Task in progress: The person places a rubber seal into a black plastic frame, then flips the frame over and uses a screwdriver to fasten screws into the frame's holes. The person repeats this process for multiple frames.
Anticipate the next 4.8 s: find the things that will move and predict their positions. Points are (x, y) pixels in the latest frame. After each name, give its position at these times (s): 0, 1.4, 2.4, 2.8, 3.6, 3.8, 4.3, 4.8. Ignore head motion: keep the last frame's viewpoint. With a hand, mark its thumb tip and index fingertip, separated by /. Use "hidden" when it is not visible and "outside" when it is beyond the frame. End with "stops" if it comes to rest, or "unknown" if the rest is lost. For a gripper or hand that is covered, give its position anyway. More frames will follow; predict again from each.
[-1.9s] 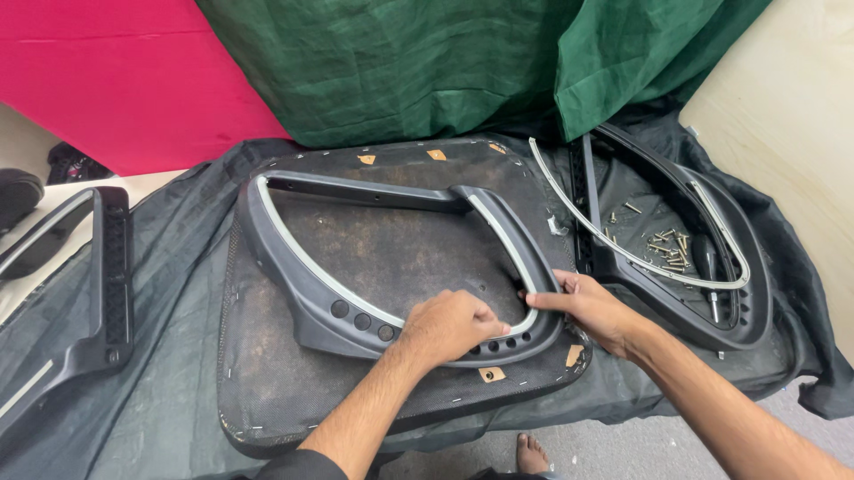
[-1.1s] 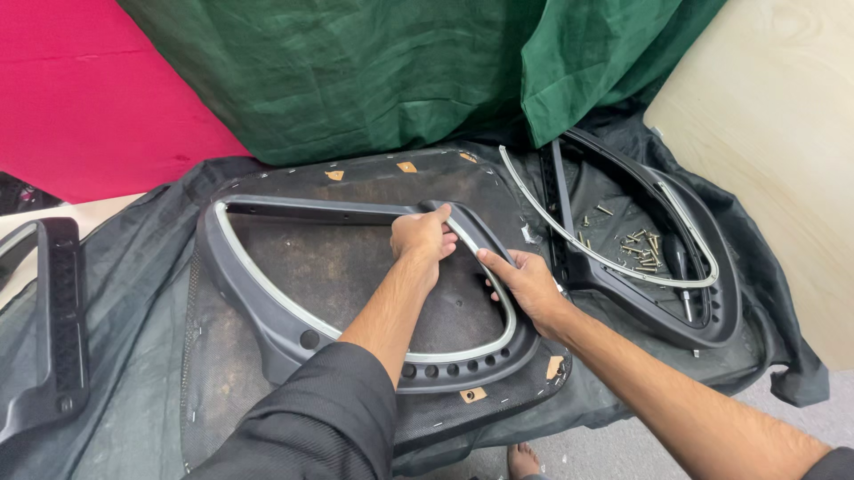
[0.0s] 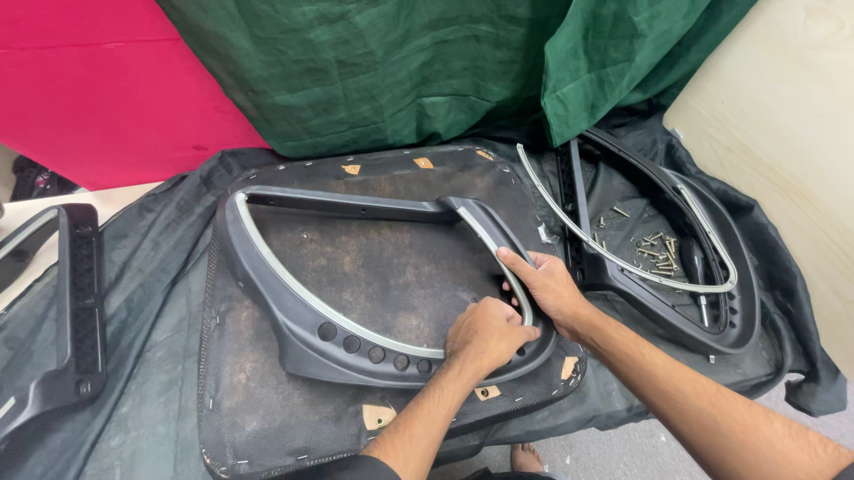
left hand: (538, 335)/(510, 350) (520, 348)/(513, 344) (464, 202)/(462, 214) (466, 208)/(465, 217) (411, 270)/(406, 253) (328, 279)/(281, 235) (279, 251)/(231, 198) (399, 294)/(371, 319)
right hand: (503, 252)/(506, 276) (524, 343)/(513, 302) (524, 307)/(518, 297) (524, 308)/(517, 298) (520, 277)/(514, 282) (514, 268)/(508, 279) (509, 266)/(512, 290) (508, 267)/(510, 291)

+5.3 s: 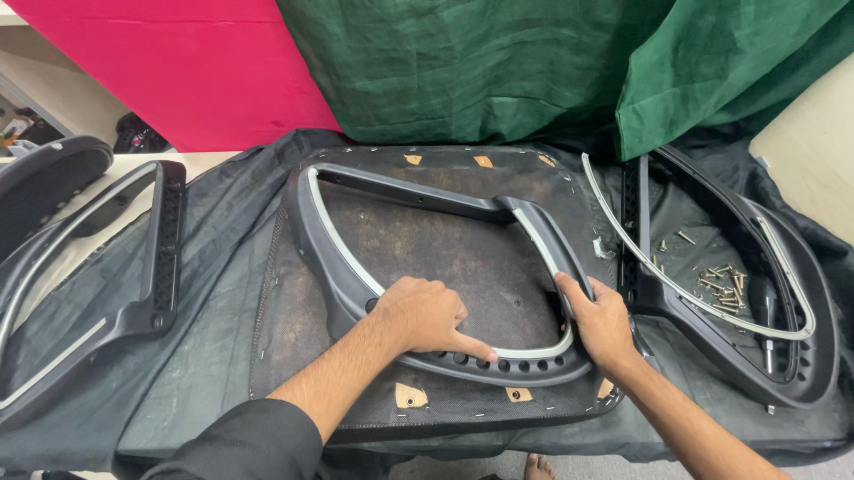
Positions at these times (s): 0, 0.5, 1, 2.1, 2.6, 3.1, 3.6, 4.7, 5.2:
black plastic armrest frame with pale seal: (440, 275) (441, 276) (457, 280) (440, 247) (438, 258) (439, 268) (424, 263) (432, 258) (441, 258)
small metal screw: hidden hidden hidden hidden hidden hidden hidden (632, 225) (442, 292)
left hand: (489, 365)/(428, 340) (503, 368)/(446, 349) (512, 372)/(463, 350) (411, 304)/(413, 310) (406, 334)/(403, 339) (410, 351)/(399, 353) (398, 342)/(368, 328) (385, 329)/(371, 321) (381, 323)/(362, 334)
right hand: (560, 276)/(560, 303) (561, 275)/(560, 303) (575, 283)/(556, 287) (454, 379)/(444, 320) (604, 307)/(602, 297) (740, 275)/(743, 271) (689, 287)/(688, 274) (639, 218)/(632, 219) (446, 293)/(446, 290)

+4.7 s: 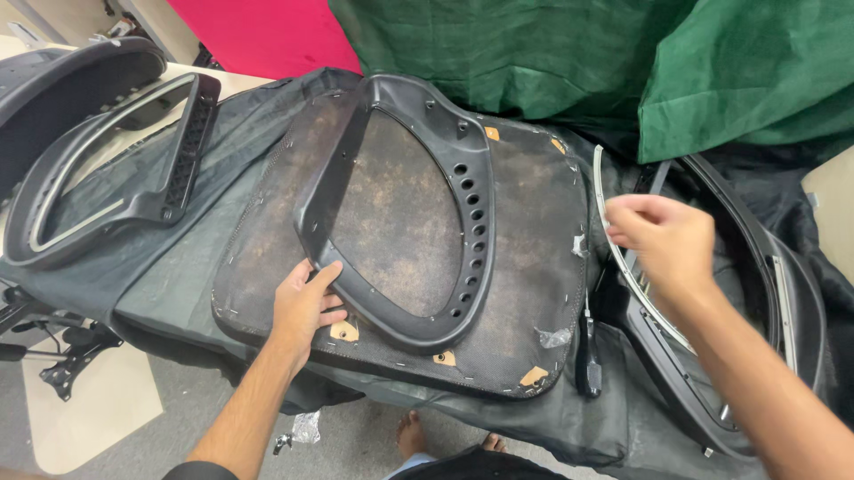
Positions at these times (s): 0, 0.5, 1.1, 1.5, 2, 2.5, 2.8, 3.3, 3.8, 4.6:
black plastic armrest frame with pale seal: (403, 211) (408, 211) (406, 203) (409, 206) (412, 203) (412, 204) (412, 203) (413, 202) (420, 202) (412, 203)
black-handled screwdriver: (588, 352) (588, 352) (588, 352) (588, 352) (588, 352) (588, 352) (588, 352) (588, 352) (603, 348) (464, 147)
small metal screw: (608, 221) (408, 244) (404, 243) (383, 244) (355, 244) (354, 250) (355, 250) (353, 245) stops
left hand: (337, 262)/(335, 255) (337, 256)/(321, 264) (338, 251)/(327, 248) (339, 254)/(328, 249) (345, 256)/(349, 240) (346, 262)/(350, 246) (348, 261)/(352, 244) (349, 245)/(346, 248) (354, 243)/(355, 244) (347, 247)/(351, 243)
right hand: (617, 215)/(612, 215) (408, 246)/(410, 245) (401, 249)/(409, 241) (401, 238)/(406, 237) (355, 242)/(356, 250) (351, 248)/(358, 251) (351, 249)/(358, 251) (499, 206)/(497, 208) (592, 363)/(615, 366) (496, 140)/(506, 138)

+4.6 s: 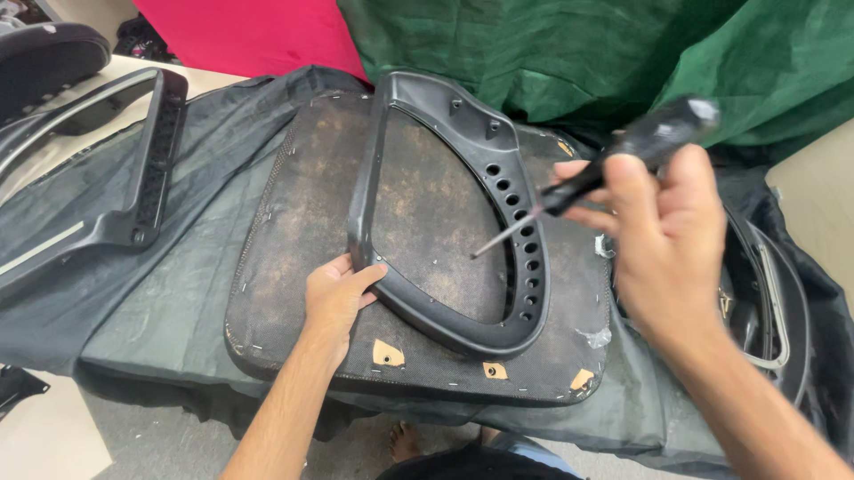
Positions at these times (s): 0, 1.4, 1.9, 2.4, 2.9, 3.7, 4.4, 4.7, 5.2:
black-handled screwdriver: (607, 171) (372, 176) (366, 173) (379, 172) (378, 186) (365, 192) (370, 202) (368, 205) (363, 197)
right hand: (622, 162)/(622, 159) (382, 207)/(376, 182) (373, 204)/(368, 186) (372, 204)/(374, 180) (373, 218)/(385, 193) (382, 221)/(367, 202) (385, 235)/(370, 217) (364, 238)/(378, 212) (376, 231)/(366, 210)

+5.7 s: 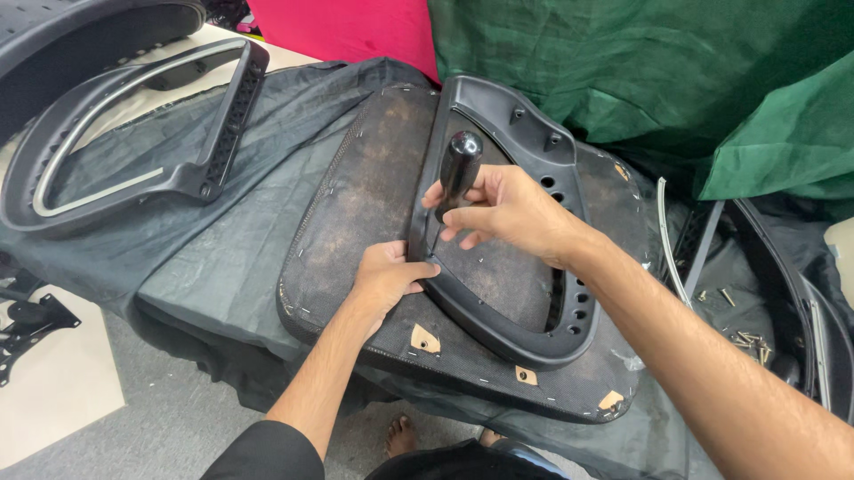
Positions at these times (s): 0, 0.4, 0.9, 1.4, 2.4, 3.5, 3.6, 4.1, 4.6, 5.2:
black-handled screwdriver: (454, 183) (449, 183) (443, 183) (452, 179) (650, 171) (596, 323) (583, 322) (560, 311) (536, 289) (520, 285)
small metal screw: hidden hidden hidden hidden hidden hidden (484, 278) (504, 280) (500, 295) (478, 297)
left hand: (436, 266)/(435, 259) (435, 267)/(434, 257) (434, 265)/(434, 257) (433, 266)/(433, 257) (433, 258)/(400, 213) (479, 282)/(474, 281) (485, 280)/(481, 281) (495, 279)/(499, 290) (480, 288)/(481, 283) (462, 296)/(472, 302)
right hand: (447, 221)/(432, 201) (432, 222)/(440, 198) (438, 224)/(436, 206) (430, 216)/(438, 193) (616, 155)/(609, 175) (546, 302)/(549, 290) (531, 301)/(538, 299) (509, 287)/(510, 285) (506, 296)/(509, 299) (492, 306)/(496, 308)

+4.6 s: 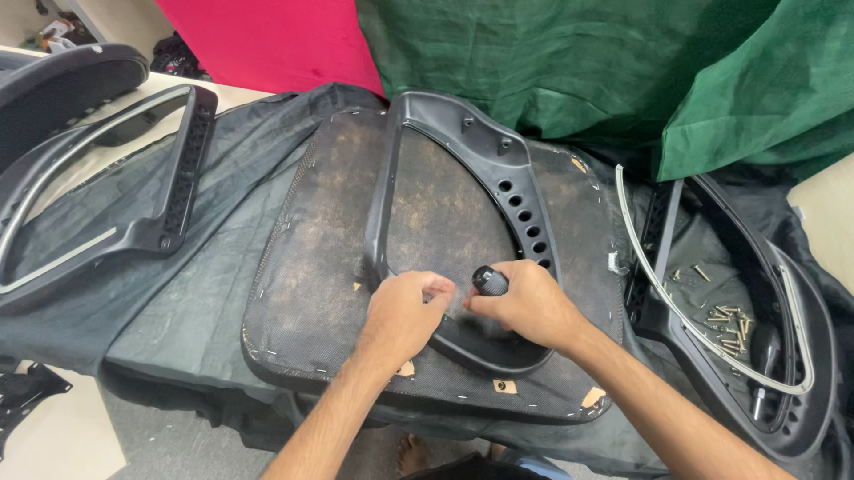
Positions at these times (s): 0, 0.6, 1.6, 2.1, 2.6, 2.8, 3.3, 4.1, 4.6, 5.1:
black-handled screwdriver: (500, 293) (486, 291) (509, 322) (511, 327) (516, 223) (505, 211) (501, 231) (471, 245) stops
small metal screw: (466, 304) (446, 309) stops
left hand: (445, 300)/(448, 294) (433, 308)/(445, 312) (436, 304)/(439, 297) (436, 314)/(440, 303) (444, 327)/(449, 306) (443, 362)/(443, 303) (444, 370)/(436, 312) (449, 370)/(435, 310) stops
right hand: (471, 305)/(476, 307) (461, 315)/(465, 317) (444, 315)/(457, 316) (448, 316)/(462, 317) (490, 198)/(487, 174) (492, 200)/(505, 162) (479, 263)/(478, 243) (454, 277)/(453, 254) (454, 280)/(464, 259) (458, 285)/(448, 269)

